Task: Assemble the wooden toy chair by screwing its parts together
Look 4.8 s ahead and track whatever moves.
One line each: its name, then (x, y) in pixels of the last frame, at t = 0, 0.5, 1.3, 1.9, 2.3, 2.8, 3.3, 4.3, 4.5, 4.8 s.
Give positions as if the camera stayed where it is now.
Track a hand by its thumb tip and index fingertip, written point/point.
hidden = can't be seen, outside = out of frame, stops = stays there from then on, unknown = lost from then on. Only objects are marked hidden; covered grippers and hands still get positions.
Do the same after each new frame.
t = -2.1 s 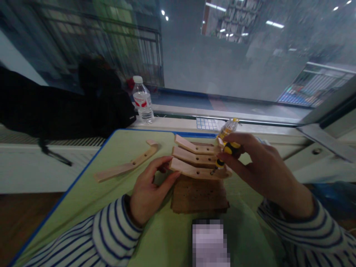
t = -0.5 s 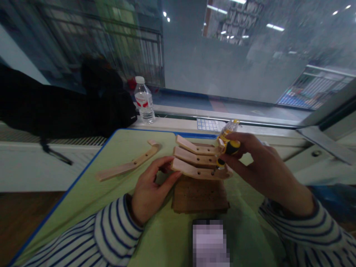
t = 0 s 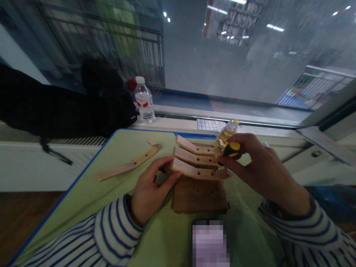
right hand: (222, 159)/(227, 144) (223, 162)/(221, 145) (226, 160)/(223, 141) (224, 162)/(222, 141) (230, 159)/(222, 140) (226, 161)/(223, 142) stops

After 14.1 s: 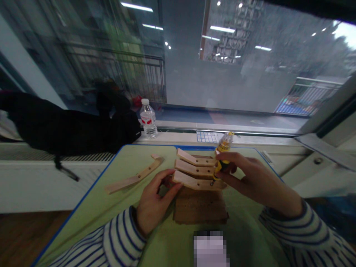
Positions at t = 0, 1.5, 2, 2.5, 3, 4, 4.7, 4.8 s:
left hand: (179, 184)/(174, 172) (178, 183)/(174, 172) (175, 185)/(173, 175) (225, 184)/(226, 176) (223, 179)/(223, 177) stops
right hand: (221, 175)/(214, 160) (221, 173)/(219, 157) (221, 173)/(218, 157) (226, 171)/(220, 155) (228, 168)/(218, 151) (225, 169)/(217, 159) (228, 170)/(216, 156) (228, 170)/(216, 156)

